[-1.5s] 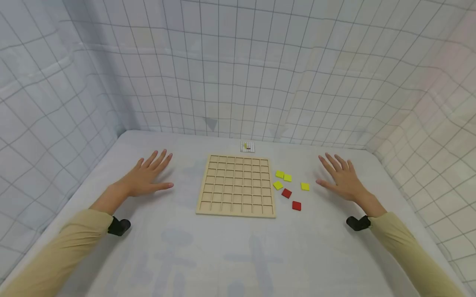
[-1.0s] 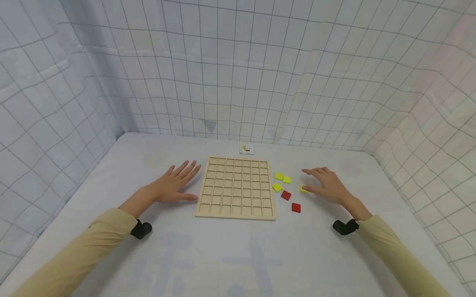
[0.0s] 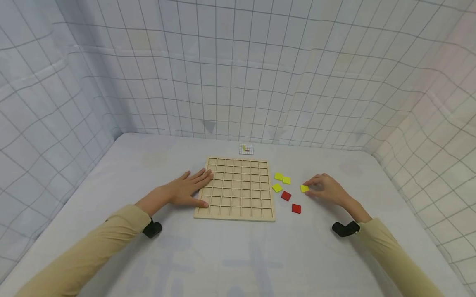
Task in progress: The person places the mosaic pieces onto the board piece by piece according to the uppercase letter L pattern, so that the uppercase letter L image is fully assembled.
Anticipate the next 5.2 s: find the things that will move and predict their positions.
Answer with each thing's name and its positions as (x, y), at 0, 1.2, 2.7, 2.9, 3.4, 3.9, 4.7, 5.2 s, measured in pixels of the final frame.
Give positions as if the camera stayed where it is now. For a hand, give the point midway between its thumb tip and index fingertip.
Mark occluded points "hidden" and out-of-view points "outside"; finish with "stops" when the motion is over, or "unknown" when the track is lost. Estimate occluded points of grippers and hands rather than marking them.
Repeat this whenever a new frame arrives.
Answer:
yellow square tile: (304, 189) (291, 177) (235, 164) (231, 165) (229, 168) stops
right hand: (297, 190) (283, 178) (227, 165) (224, 166) (221, 169) (221, 168) (238, 158) (262, 159)

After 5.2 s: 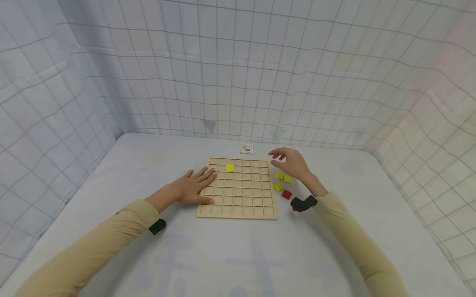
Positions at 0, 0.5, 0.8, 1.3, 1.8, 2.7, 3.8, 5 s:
yellow square tile: (280, 176) (280, 176) (279, 175) (279, 175) (274, 169) (237, 171) (229, 175) (229, 175)
right hand: (262, 158) (274, 172) (273, 176) (273, 177) (268, 171) (231, 172) (222, 175) (251, 163)

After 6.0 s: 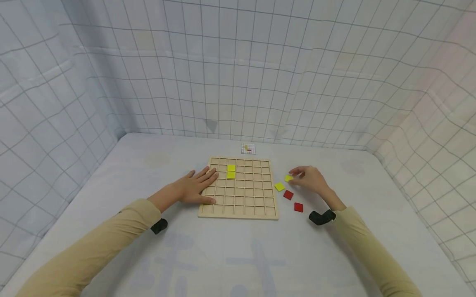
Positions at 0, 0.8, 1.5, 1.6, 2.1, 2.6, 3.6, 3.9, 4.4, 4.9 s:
yellow square tile: (289, 178) (289, 178) (274, 173) (270, 173) (250, 173) (235, 178) (230, 182) stops
right hand: (281, 178) (282, 180) (268, 175) (263, 174) (243, 174) (228, 179) (223, 183) (224, 182) (238, 173) (260, 173)

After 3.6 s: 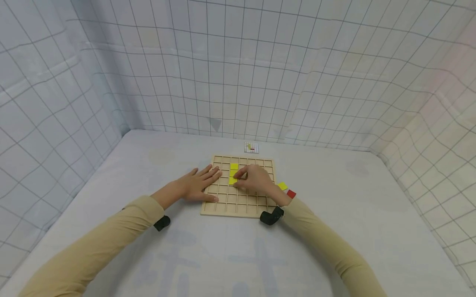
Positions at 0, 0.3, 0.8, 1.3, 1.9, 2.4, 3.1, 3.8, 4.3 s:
yellow square tile: (283, 186) (283, 186) (283, 186) (283, 186) (283, 186) (282, 185) (284, 183) (284, 181) (273, 175)
right hand: (226, 181) (227, 181) (241, 172) (263, 172) (274, 184) (274, 186) (279, 185) (277, 182) (267, 177)

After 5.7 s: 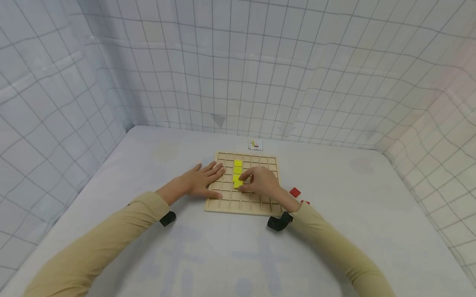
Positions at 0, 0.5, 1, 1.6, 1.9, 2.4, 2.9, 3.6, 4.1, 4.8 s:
red square tile: (295, 192) (295, 192) (295, 192) (295, 192) (295, 192) (295, 192) (295, 192) (295, 192) (293, 193) (279, 184)
right hand: (231, 185) (229, 186) (229, 186) (230, 184) (242, 177) (273, 173) (289, 183) (286, 194) (287, 195) (272, 185)

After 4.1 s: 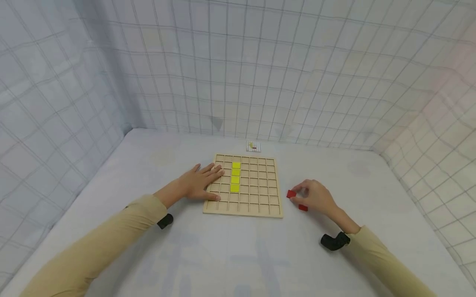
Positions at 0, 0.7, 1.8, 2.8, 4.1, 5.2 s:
red square tile: (291, 194) (277, 185) (245, 188) stops
right hand: (285, 197) (269, 187) (238, 188) (238, 189) (294, 202) (293, 204)

